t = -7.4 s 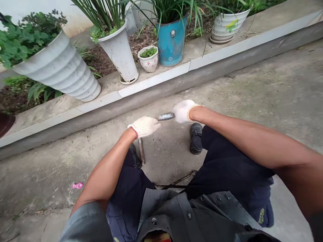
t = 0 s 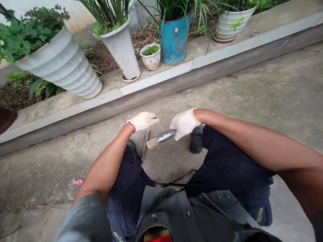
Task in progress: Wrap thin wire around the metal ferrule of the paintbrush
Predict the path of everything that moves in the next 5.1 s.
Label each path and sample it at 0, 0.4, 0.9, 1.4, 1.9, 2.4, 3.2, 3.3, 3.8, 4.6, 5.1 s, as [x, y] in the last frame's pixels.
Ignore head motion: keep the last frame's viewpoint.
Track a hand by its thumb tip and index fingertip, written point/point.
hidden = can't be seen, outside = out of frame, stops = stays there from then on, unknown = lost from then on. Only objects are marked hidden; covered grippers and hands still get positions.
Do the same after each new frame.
wooden brush with wire-wrapped middle: [171, 134] [170, 105] [172, 126] [170, 110] [171, 136] [169, 111] [176, 125] [173, 116] [168, 123] [167, 108] [179, 129]
thin metal wire: [161, 127] [164, 113] [165, 115] [166, 116] [165, 129] [166, 118] hidden hidden hidden [162, 115] [161, 115]
left hand: [160, 121]/[155, 125] [165, 125]/[159, 130] [159, 117]/[157, 121] [167, 126]/[161, 133] [163, 124]/[158, 129] [166, 126]/[160, 131] [166, 127]/[157, 132] [167, 128]/[159, 133] [162, 128]/[160, 130] [162, 125]/[157, 129] [163, 125]/[157, 129]
right hand: [178, 139]/[181, 135] [172, 114]/[176, 111] [176, 136]/[179, 133] [173, 117]/[176, 114] [178, 144]/[181, 139] [174, 118]/[176, 115] [183, 130]/[182, 127] [180, 121]/[179, 119] [172, 133]/[174, 130] [168, 118]/[173, 116] [188, 132]/[188, 129]

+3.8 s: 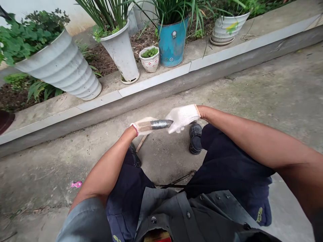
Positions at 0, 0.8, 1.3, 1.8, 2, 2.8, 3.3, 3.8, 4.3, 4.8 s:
wooden brush with wire-wrapped middle: [167, 124] [167, 109] [178, 130] [168, 108] [174, 127] [168, 105] [178, 132] [167, 105] [176, 130] [166, 104]
left hand: [161, 129]/[159, 131] [161, 126]/[157, 130] [162, 126]/[156, 130] [162, 122]/[159, 127] [162, 125]/[160, 129] [163, 122]/[158, 127] [165, 128]/[158, 134] [162, 121]/[161, 126] [163, 125]/[159, 130] [162, 118]/[159, 124]
right hand: [171, 133]/[174, 131] [167, 119]/[172, 117] [187, 133]/[188, 130] [168, 119]/[171, 117] [179, 135]/[181, 132] [166, 114]/[170, 112] [185, 132]/[185, 129] [165, 114]/[170, 111] [183, 134]/[183, 131] [164, 113]/[168, 111]

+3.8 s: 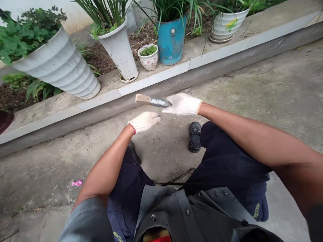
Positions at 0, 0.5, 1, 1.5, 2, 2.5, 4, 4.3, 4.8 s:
wooden brush with wire-wrapped middle: [165, 104] [175, 128] [164, 102] [176, 126] [165, 110] [173, 114] [171, 120] [168, 113] [164, 103]
left hand: [160, 119]/[160, 124] [161, 123]/[158, 128] [160, 117]/[158, 122] [161, 126]/[156, 131] [159, 120]/[158, 124] [166, 128]/[160, 132] [156, 123]/[156, 125] [160, 129]/[156, 132] [163, 120]/[161, 126]
right hand: [164, 112]/[169, 110] [182, 132]/[181, 129] [162, 111]/[166, 110] [183, 133]/[183, 130] [164, 122]/[167, 121] [177, 116]/[178, 113] [173, 130]/[176, 126] unknown

